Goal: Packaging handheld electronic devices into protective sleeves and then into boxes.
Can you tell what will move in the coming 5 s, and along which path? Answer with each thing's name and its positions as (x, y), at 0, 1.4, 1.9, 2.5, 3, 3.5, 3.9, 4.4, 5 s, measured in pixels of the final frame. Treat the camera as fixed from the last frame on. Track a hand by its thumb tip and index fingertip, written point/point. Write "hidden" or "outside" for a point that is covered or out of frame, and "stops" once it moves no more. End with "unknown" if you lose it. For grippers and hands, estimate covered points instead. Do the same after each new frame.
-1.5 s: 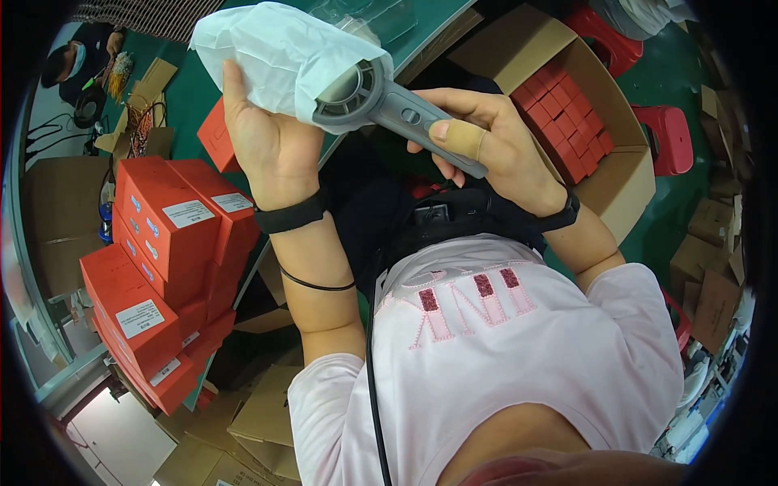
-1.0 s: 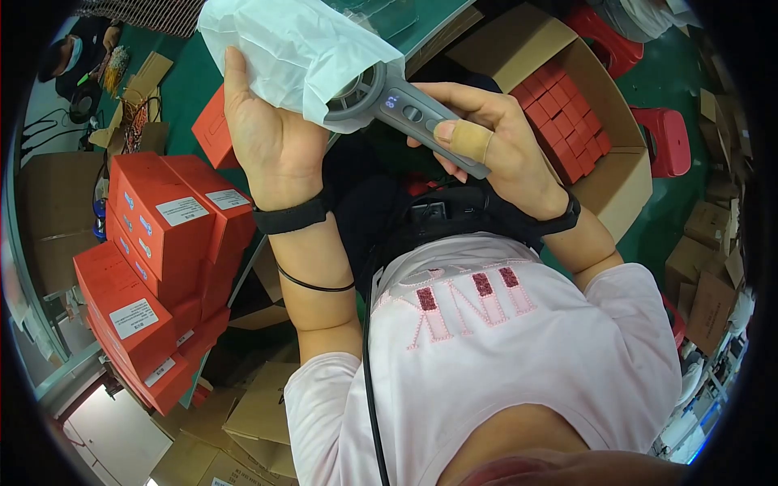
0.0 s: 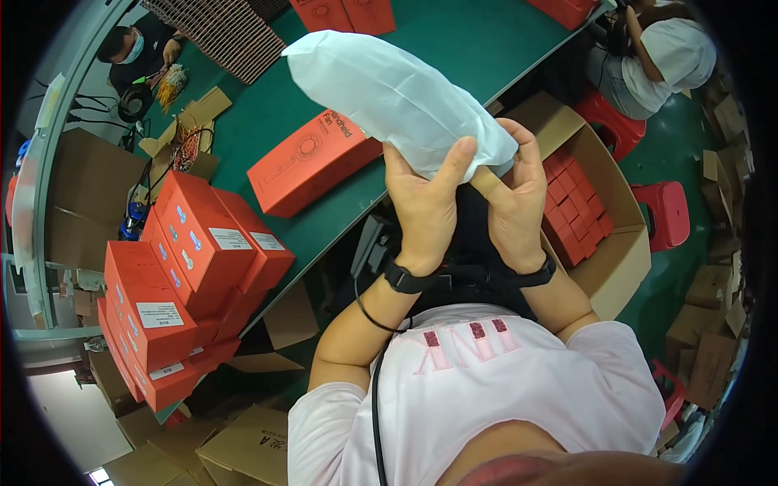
white protective sleeve: (399, 103) (395, 105) (512, 249) (384, 104) (376, 119) (391, 109) (356, 46) (331, 42) (316, 57)
orange handheld fan box: (314, 160) (314, 160) (314, 160) (321, 156) (322, 155) (322, 155) (331, 108) (359, 116) (338, 118)
clear plastic tray: (389, 104) (389, 104) (389, 104) (389, 104) (389, 104) (389, 104) (369, 44) (341, 32) (320, 41)
left hand: (463, 139)/(414, 106) (444, 121)/(448, 105) (442, 232)/(452, 207) (359, 169)/(317, 112) (360, 168)/(323, 114) (359, 167)/(322, 114) (359, 131)/(293, 75) (374, 131)/(328, 75) (326, 76)/(256, 20)
right hand: (471, 167)/(491, 120) (460, 177)/(454, 139) (475, 202)/(446, 211) (415, 89)/(404, 80) (372, 108)/(374, 101) (408, 54)/(427, 57) (443, 69)/(401, 10) (400, 33)/outside (434, 45)/(373, 2)

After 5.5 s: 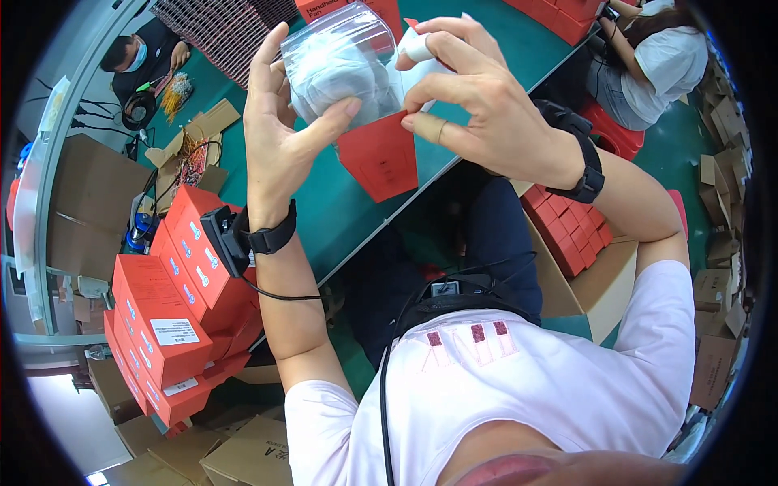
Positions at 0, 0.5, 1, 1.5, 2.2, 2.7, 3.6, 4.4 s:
white protective sleeve: (338, 75) (343, 79) (358, 110) hidden hidden hidden hidden hidden
orange handheld fan box: (379, 156) (382, 156) (390, 164) (394, 149) (358, 147) (359, 150) (276, 50) (282, 50)
clear plastic tray: (343, 63) (346, 66) (358, 102) (366, 99) hidden hidden hidden hidden
left hand: (353, 102)/(286, 26) (358, 115)/(297, 28) (361, 150)/(303, 57) (348, 104)/(342, 84) (425, 163)/(328, 116) (431, 158)/(345, 119) (406, 207)/(385, 183) unknown
right hand: (421, 114)/(405, 92) (403, 131)/(406, 108) (422, 129)/(422, 116) (394, 99)/outside (387, 153)/(356, 108) (394, 131)/(350, 115) (275, 30)/(291, 5) (278, 33)/(281, 21)

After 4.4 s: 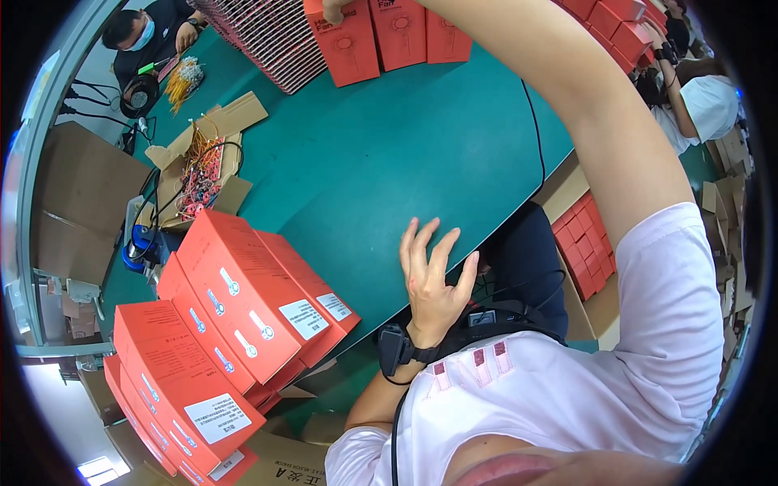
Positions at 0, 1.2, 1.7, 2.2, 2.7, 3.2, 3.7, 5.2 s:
orange handheld fan box: (346, 43) (361, 27) (305, 49) (313, 69) stops
orange handheld fan box: (400, 33) (400, 33) (359, 35) stops
orange handheld fan box: (449, 36) (449, 36) (410, 23) stops
orange handheld fan box: (182, 379) (182, 379) (182, 379) (182, 379) (180, 379) (466, 155) (472, 169) (484, 226)
right hand: (330, 21)/(332, 7) (452, 27)/(465, 11) (410, 43)/(409, 23) (253, 231)/(211, 9) (233, 410)/(197, 439) (531, 199)/(538, 111) (564, 174)/(551, 153) (539, 242)/(528, 206)

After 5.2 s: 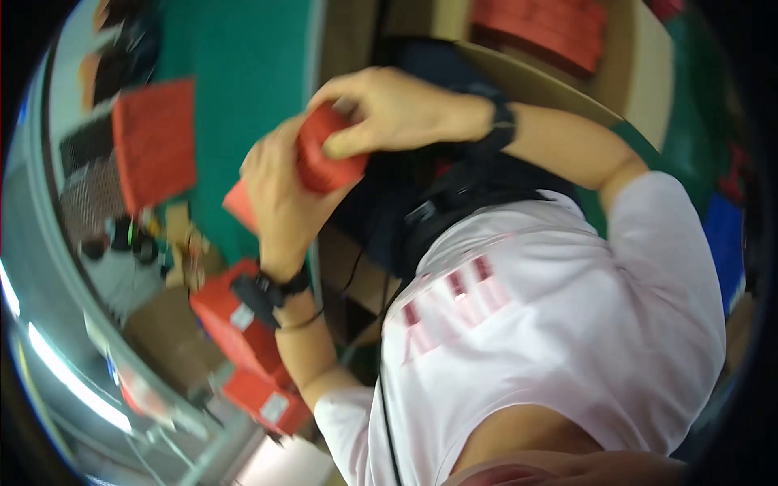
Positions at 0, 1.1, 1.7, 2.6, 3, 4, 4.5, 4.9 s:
orange handheld fan box: (304, 164) (299, 179) (285, 181) (265, 194) (252, 188) (233, 217) (227, 287) (227, 287)
clear plastic tray: hidden hidden hidden (290, 147) (250, 128) (250, 113) stops
white protective sleeve: hidden hidden hidden hidden (263, 124) (217, 129) (185, 145) (177, 199)
left hand: (346, 172)/(310, 118) (346, 190)/(292, 136) (322, 193)/(261, 144) (314, 187)/(243, 155) (296, 182)/(226, 162) (276, 122)/(224, 121) (199, 130)/(156, 151) (139, 231)/(143, 208)
right hand: (332, 146)/(316, 111) (314, 154)/(312, 131) (299, 110)/(295, 109) (310, 158)/(278, 142) (267, 86)/(261, 87) (194, 121)/(194, 109) (198, 160)/(136, 172) (222, 145)/(174, 196)

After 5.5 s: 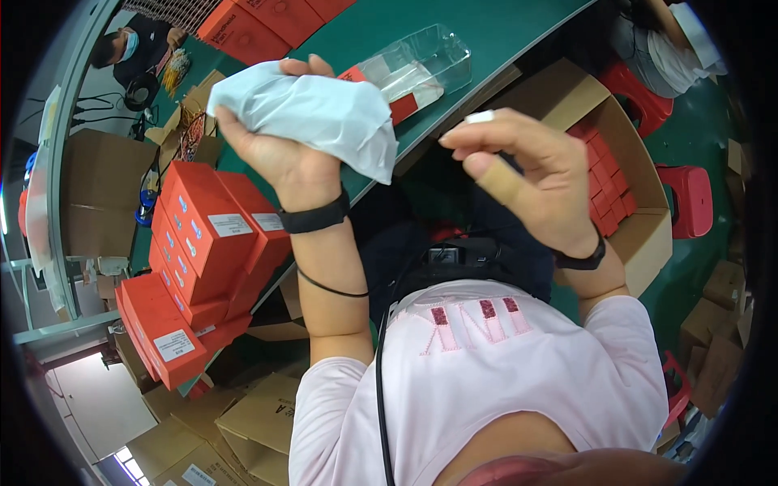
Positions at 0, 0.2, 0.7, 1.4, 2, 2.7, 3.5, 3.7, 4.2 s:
white protective sleeve: (310, 112) (326, 122) (344, 136) (349, 126) (359, 121) (363, 133) (392, 126) (395, 131) (391, 146)
gray handheld fan: hidden hidden hidden (447, 189) (424, 176) (437, 176) (420, 202) (422, 206) (415, 216)
left hand: (212, 106)/(258, 68) (237, 103)/(281, 69) (248, 133)/(276, 100) (243, 140)/(274, 100) (313, 104)/(349, 86) (297, 111)/(340, 83) (322, 129)/(346, 108) (332, 131)/(356, 113) (363, 132)/(353, 106)
right hand: (472, 168)/(455, 137) (425, 163)/(406, 137) (439, 143)/(418, 126) (453, 168)/(426, 180) (432, 198)/(425, 181) (461, 207)/(440, 139) (434, 255)/(441, 157) (434, 260)/(436, 162) (433, 263)/(441, 164)

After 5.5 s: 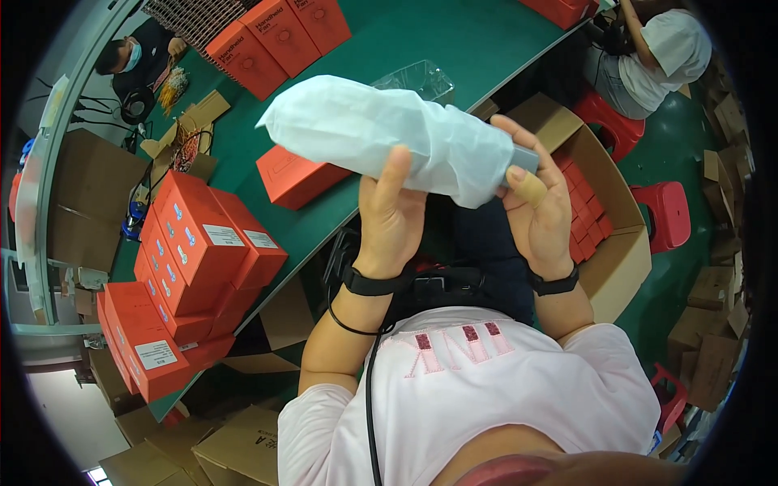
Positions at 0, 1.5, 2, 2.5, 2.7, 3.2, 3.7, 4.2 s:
orange handheld fan box: (301, 173) (301, 173) (301, 173) (301, 173) (326, 145) (324, 147) (329, 134) (334, 107)
clear plastic tray: (416, 83) (416, 83) (416, 83) (416, 83) (416, 83) (416, 83) (391, 67) (339, 32)
white protective sleeve: (387, 136) (363, 141) (488, 224) (428, 76) (404, 106) (400, 107) (398, 70) (357, 48)
left hand: (402, 158)/(410, 112) (376, 169)/(382, 133) (420, 220)/(451, 183) (369, 157)/(322, 83) (367, 168)/(326, 108) (364, 168)/(328, 110) (373, 149)/(321, 89) (401, 118)/(314, 64)
right hand: (513, 166)/(498, 119) (447, 189)/(436, 191) (481, 179)/(436, 202) (437, 79)/(417, 54) (411, 107)/(410, 86) (385, 71)/(399, 55) (451, 79)/(440, 57) (428, 100)/(391, 7)

